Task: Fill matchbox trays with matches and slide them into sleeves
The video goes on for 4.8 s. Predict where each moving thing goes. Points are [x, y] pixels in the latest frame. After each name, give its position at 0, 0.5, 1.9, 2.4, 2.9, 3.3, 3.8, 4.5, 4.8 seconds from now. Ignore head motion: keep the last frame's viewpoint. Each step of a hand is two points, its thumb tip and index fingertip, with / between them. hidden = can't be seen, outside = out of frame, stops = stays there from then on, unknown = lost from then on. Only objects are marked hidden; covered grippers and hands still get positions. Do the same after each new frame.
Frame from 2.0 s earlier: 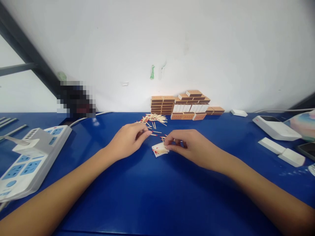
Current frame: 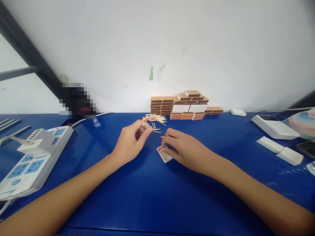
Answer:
white matchbox tray: [165, 153] [166, 153] [167, 152] [164, 145] [161, 141] [162, 146] stops
small bunch of red-tipped matches: hidden hidden hidden [166, 137] [171, 138] [171, 139] [163, 143] hidden hidden
left hand: [152, 129]/[149, 133] [153, 130]/[150, 133] [167, 160]/[167, 144] [164, 154]/[164, 136] [161, 148]/[160, 132] [162, 153]/[162, 136] [162, 152]/[162, 132] [163, 153]/[165, 131] [165, 155]/[166, 133]
right hand: [162, 148]/[165, 150] [164, 145]/[170, 149] [168, 147]/[173, 150] [168, 142]/[172, 146] [175, 138]/[177, 137] [176, 138]/[180, 143] [167, 142]/[168, 146] [170, 138]/[172, 141] [163, 148]/[165, 149]

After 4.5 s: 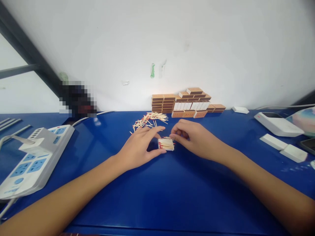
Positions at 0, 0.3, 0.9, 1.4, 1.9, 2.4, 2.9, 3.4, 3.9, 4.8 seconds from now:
white matchbox tray: [166, 144] [165, 145] [163, 138] [159, 129] [165, 140] [166, 144] [165, 143] [165, 140] [162, 135] [162, 136]
red-tipped match: hidden hidden hidden hidden hidden hidden [169, 132] [168, 132] [163, 134] [163, 135]
left hand: [165, 151]/[166, 128] [167, 153]/[168, 130] [162, 144]/[163, 122] [157, 136]/[155, 118] [164, 147]/[164, 127] [167, 151]/[168, 132] [165, 152]/[166, 134] [165, 147]/[164, 126] [163, 139]/[158, 116] [162, 140]/[158, 116]
right hand: [172, 135]/[174, 139] [165, 146]/[167, 147] [174, 135]/[175, 138] [176, 143]/[178, 147] [169, 138]/[170, 140] [171, 142]/[173, 145] [173, 133]/[164, 126] [172, 128]/[172, 128] [170, 133]/[168, 131] [172, 133]/[170, 136]

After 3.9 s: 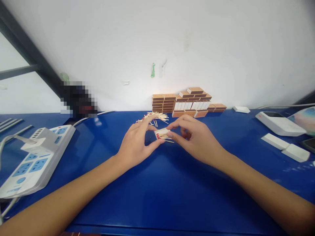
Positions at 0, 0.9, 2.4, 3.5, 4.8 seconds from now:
white matchbox tray: [162, 134] [163, 136] [159, 133] [166, 143] [151, 119]
left hand: [164, 139]/[158, 116] [163, 140]/[158, 116] [158, 137]/[156, 116] [167, 150]/[169, 125] [152, 126]/[146, 108]
right hand: [170, 133]/[168, 131] [172, 133]/[170, 136] [173, 141]/[176, 145] [167, 142]/[169, 144] [171, 128]/[171, 129]

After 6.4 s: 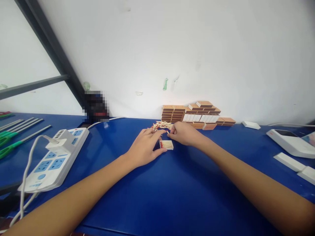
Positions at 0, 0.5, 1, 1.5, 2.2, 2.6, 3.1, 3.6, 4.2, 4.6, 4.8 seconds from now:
white matchbox tray: [166, 145] [167, 144] [169, 146] [166, 143] [167, 145] [167, 145] [168, 145] [165, 142] [172, 151] [172, 152] [170, 148]
left hand: [166, 150]/[167, 133] [166, 149]/[167, 132] [168, 152]/[170, 134] [166, 149]/[168, 131] [167, 150]/[170, 132] [167, 151]/[169, 132] [167, 151]/[169, 132] [165, 148]/[167, 128] [171, 157]/[173, 136] [172, 159]/[175, 137] [169, 155]/[171, 133]
right hand: [171, 134]/[174, 138] [173, 139]/[174, 142] [174, 131]/[177, 131] [177, 132]/[178, 133] [173, 140]/[175, 143] [171, 142]/[176, 143] [171, 141]/[175, 143] [174, 137]/[176, 139] [170, 131]/[173, 133] [165, 129]/[168, 133] [173, 132]/[175, 135]

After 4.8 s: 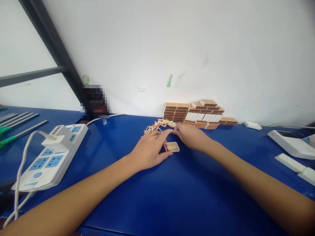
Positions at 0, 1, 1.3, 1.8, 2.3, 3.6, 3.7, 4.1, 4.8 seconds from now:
white matchbox tray: [172, 147] [176, 150] [175, 149] [178, 151] [172, 147] [176, 150] stops
right hand: [174, 131]/[176, 133] [180, 146]/[180, 149] [182, 148]/[183, 151] [181, 135]/[180, 135] [178, 128]/[179, 130] [183, 148]/[184, 151] stops

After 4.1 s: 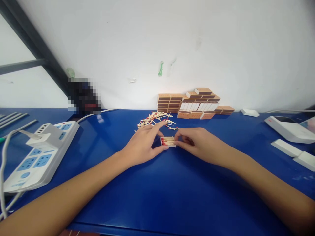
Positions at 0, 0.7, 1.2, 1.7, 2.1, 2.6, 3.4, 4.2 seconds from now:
right hand: [177, 142]/[178, 145] [177, 141]/[177, 145] [175, 140]/[177, 144] [181, 133]/[175, 136] [182, 137]/[185, 141] [182, 131]/[183, 134] [176, 138]/[178, 141] [178, 128]/[179, 132]

